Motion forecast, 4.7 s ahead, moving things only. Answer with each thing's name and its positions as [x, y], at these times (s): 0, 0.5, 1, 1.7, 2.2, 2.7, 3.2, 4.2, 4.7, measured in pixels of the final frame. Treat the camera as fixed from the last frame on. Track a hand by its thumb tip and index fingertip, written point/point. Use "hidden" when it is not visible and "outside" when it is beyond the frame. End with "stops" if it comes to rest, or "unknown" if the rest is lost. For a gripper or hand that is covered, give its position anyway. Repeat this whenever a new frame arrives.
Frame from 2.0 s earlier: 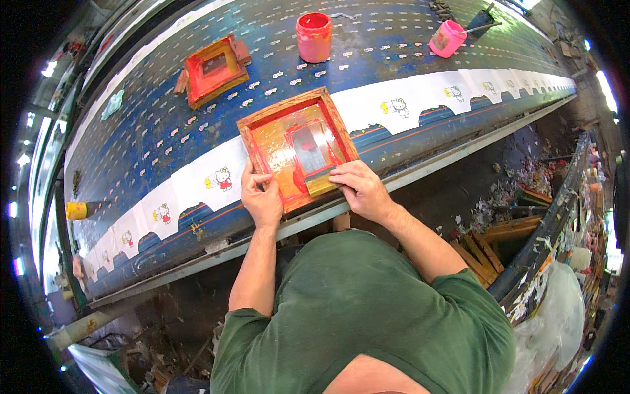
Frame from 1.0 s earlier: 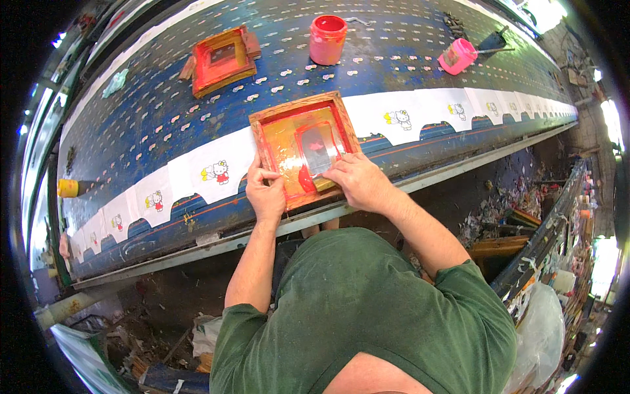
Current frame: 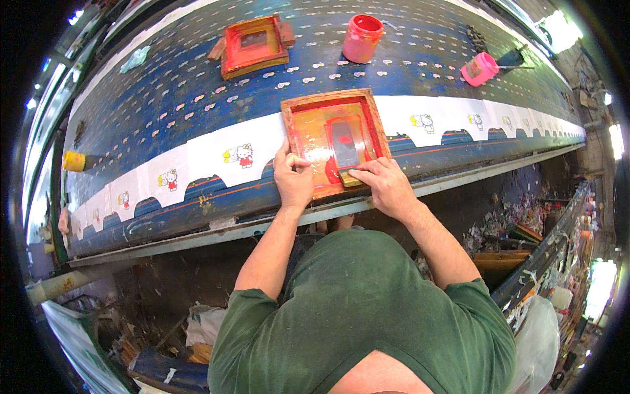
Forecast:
wooden printing screen with red ink: [336, 141] [363, 131] [419, 128] [413, 129] [411, 129] [408, 132] [416, 128] [453, 126] [474, 126]
small wooden squeegee: [354, 177] [378, 173] [432, 162] [435, 157] [431, 148] [421, 137] [429, 161] [463, 157] [485, 151]
left hand: [306, 165]/[305, 166] [331, 155]/[330, 160] [386, 147]/[389, 147] [389, 149]/[390, 150] [387, 149]/[389, 151] [383, 154]/[385, 151] [383, 151]/[384, 152] [435, 144]/[440, 145] [449, 141]/[453, 139]
right hand: [372, 182]/[355, 171] [395, 180]/[392, 170] [447, 168]/[446, 160] [450, 161]/[449, 153] [445, 149]/[438, 142] [436, 142]/[427, 133] [440, 175]/[436, 159] [480, 158]/[478, 146] [493, 165]/[495, 155]

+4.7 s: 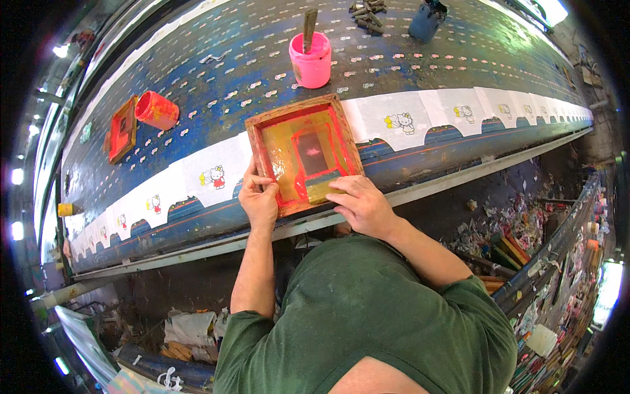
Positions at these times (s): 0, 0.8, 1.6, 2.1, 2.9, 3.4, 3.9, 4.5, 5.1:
wooden printing screen with red ink: [304, 155] [302, 155] [306, 155] [304, 153] [396, 130] [397, 129] [390, 132] stops
small wooden squeegee: [323, 189] [319, 186] [315, 159] [323, 188] [415, 164] [415, 163] [416, 162] [416, 151] [408, 143]
left hand: [273, 182]/[269, 181] [275, 185]/[268, 184] [278, 182]/[274, 184] [275, 180]/[274, 181] [362, 154]/[362, 154] [362, 158]/[360, 155] [363, 158]/[362, 157] [365, 155]/[366, 156] [367, 154]/[367, 154]
right hand: [339, 208]/[331, 195] [333, 192]/[320, 182] [329, 161]/[310, 154] [336, 197]/[324, 186] [431, 169]/[427, 161] [432, 169]/[429, 160] [429, 168]/[421, 158] [429, 151]/[418, 147] [423, 145]/[408, 138]

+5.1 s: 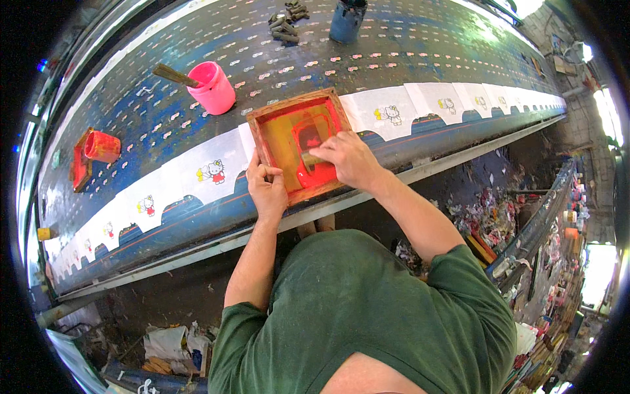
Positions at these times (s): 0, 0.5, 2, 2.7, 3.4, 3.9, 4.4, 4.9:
wooden printing screen with red ink: [302, 146] [304, 143] [386, 121] [376, 125] [378, 125] [391, 119] [440, 110] [445, 112]
small wooden squeegee: [316, 157] [327, 174] [409, 149] [394, 123] [403, 146] [411, 147] [456, 135] [463, 134]
left hand: [278, 172]/[276, 173] [275, 172]/[277, 169] [355, 147]/[356, 147] [350, 150]/[353, 149] [353, 148]/[355, 148] [360, 142]/[365, 142] [413, 127]/[417, 126] [417, 127]/[419, 124]
right hand: [333, 157]/[315, 151] [343, 178]/[336, 168] [420, 153]/[416, 145] [407, 122]/[395, 117] [413, 147]/[401, 142] [423, 155]/[419, 146] [464, 141]/[464, 133] [470, 138]/[470, 132]

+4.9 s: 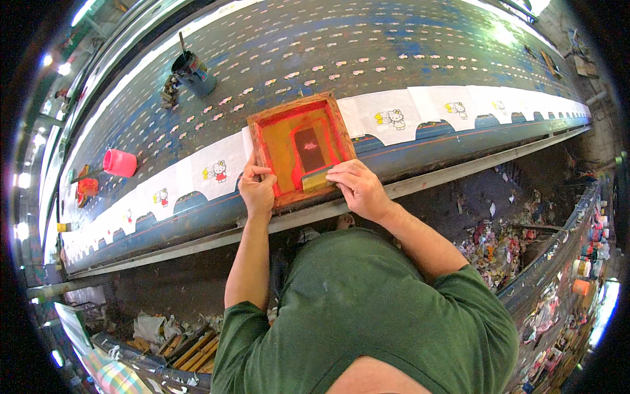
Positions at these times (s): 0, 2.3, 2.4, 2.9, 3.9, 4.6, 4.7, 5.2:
wooden printing screen with red ink: [301, 150] [302, 149] [302, 146] [375, 125] [382, 130] [386, 129] [386, 129] [402, 119]
small wooden squeegee: [317, 180] [317, 179] [321, 175] [397, 155] [413, 156] [402, 141] [405, 150] [421, 151]
left hand: [273, 174]/[268, 172] [270, 179]/[270, 180] [272, 176]/[271, 179] [341, 152]/[342, 154] [355, 155]/[355, 153] [360, 150]/[362, 150] [359, 149]/[362, 149] [370, 143]/[374, 143]
right hand: [339, 183]/[331, 176] [335, 184]/[323, 175] [342, 181]/[331, 172] [413, 161]/[408, 151] [423, 158]/[412, 150] [417, 143]/[401, 136] [419, 153]/[405, 146] [434, 158]/[431, 148]

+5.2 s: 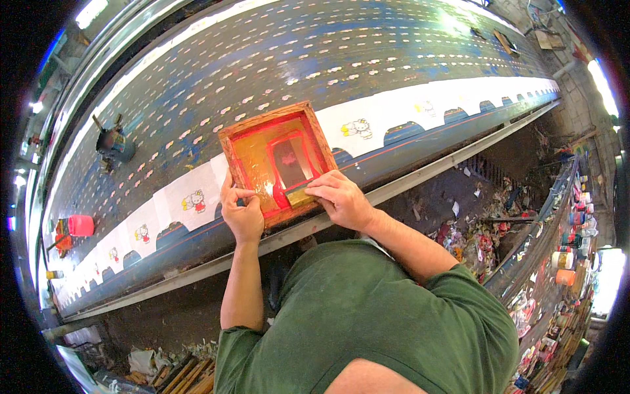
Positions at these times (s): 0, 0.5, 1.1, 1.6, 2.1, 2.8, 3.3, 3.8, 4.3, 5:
wooden printing screen with red ink: [278, 163] [350, 137] [356, 138] [351, 139] [351, 140] [362, 130] [417, 114] [425, 113] [413, 117] [418, 119]
small wooden squeegee: [300, 195] [374, 166] [378, 163] [373, 148] [359, 131] [385, 159] [438, 138] [445, 133] [440, 138] [438, 132]
left hand: [253, 193]/[253, 195] [320, 168]/[320, 167] [325, 169]/[322, 167] [328, 167]/[326, 168] [329, 166]/[330, 167] [334, 160]/[337, 157] [391, 140]/[394, 135] [397, 139]/[399, 134] [397, 139]/[397, 136] [401, 139]/[404, 139]
right hand: [320, 199]/[310, 191] [390, 171]/[384, 163] [393, 167]/[387, 159] [387, 146]/[373, 143] [376, 132]/[358, 127] [399, 164]/[394, 155] [447, 144]/[446, 136] [454, 136]/[453, 130] [449, 136]/[441, 130] [449, 134]/[439, 128]

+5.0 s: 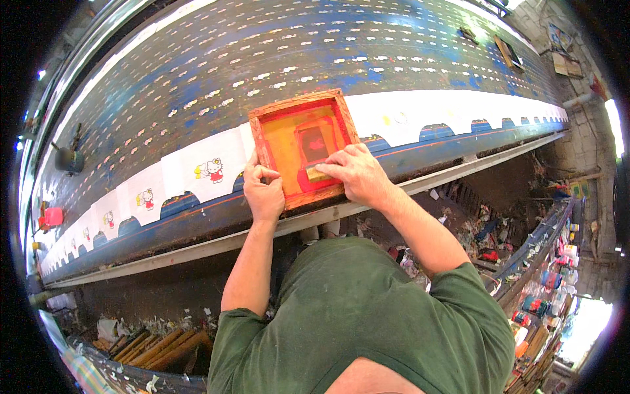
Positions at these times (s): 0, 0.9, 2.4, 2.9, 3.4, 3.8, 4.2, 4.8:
wooden printing screen with red ink: [305, 150] [373, 127] [387, 129] [387, 129] [398, 125] [440, 116] [454, 118] [444, 120]
small wooden squeegee: [320, 172] [395, 157] [408, 136] [404, 138] [415, 157] [456, 148] [471, 145] [472, 145]
left hand: [275, 176]/[275, 178] [341, 154]/[343, 156] [360, 154]/[362, 154] [363, 153]/[366, 153] [365, 149]/[369, 147] [414, 137]/[418, 136] [426, 138]/[428, 134] [428, 139]/[431, 138]
right hand: [340, 174]/[321, 166] [407, 163]/[410, 152] [422, 136]/[408, 128] [418, 143]/[405, 134] [427, 165]/[425, 155] [463, 155]/[464, 146] [477, 152]/[479, 145] [478, 150]/[477, 142]

